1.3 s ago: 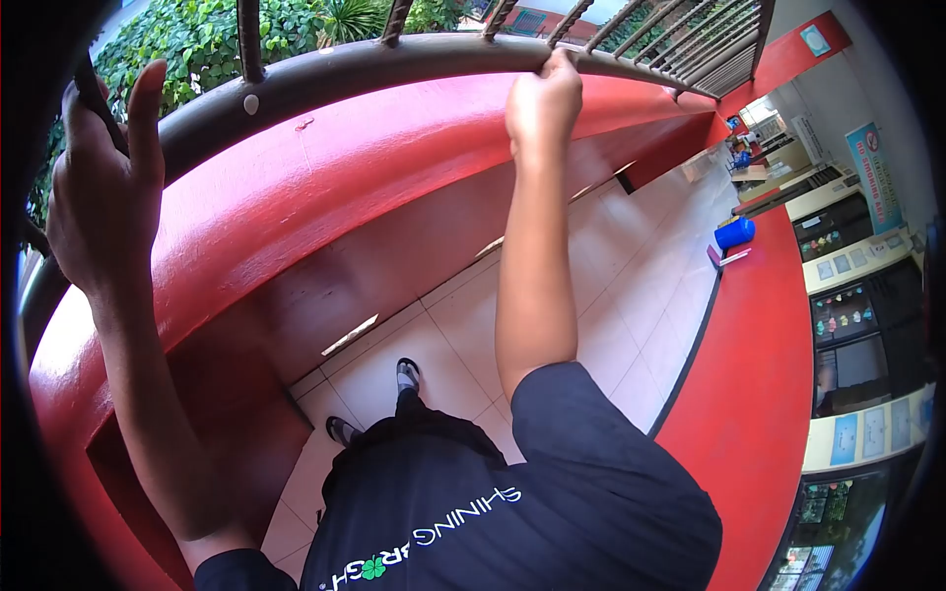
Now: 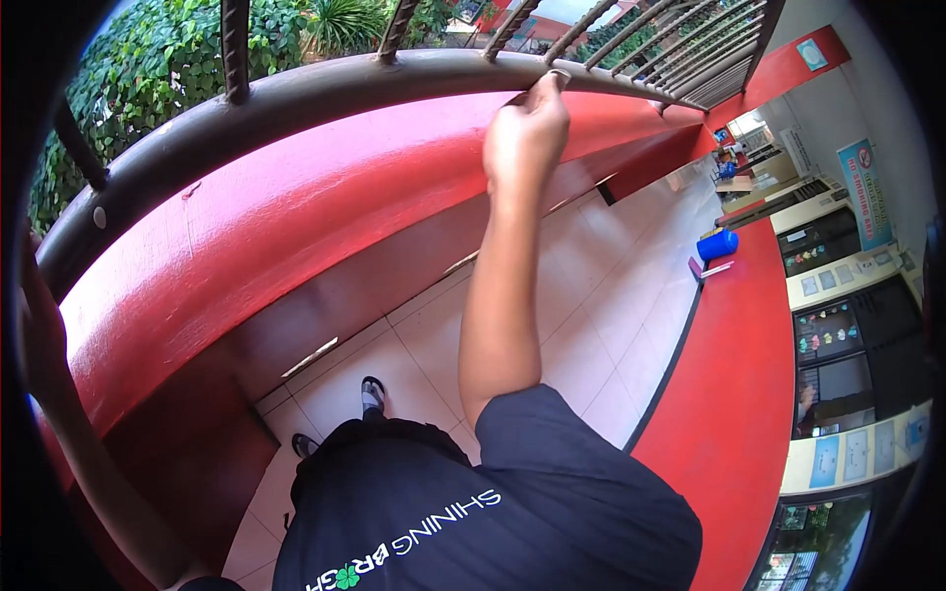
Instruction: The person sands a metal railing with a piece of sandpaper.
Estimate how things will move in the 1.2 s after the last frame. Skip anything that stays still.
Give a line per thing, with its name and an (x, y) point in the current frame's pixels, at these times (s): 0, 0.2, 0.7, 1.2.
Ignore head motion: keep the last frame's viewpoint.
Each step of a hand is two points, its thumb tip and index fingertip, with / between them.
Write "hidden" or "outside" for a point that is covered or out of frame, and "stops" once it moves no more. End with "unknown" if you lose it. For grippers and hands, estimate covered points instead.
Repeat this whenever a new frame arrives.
small piece of sandpaper: (553, 78) (552, 77) (556, 68) (404, 87)
right hand: (519, 95)/(529, 76) (523, 89)/(521, 77) (513, 93)/(538, 61) (374, 140)/(407, 85)

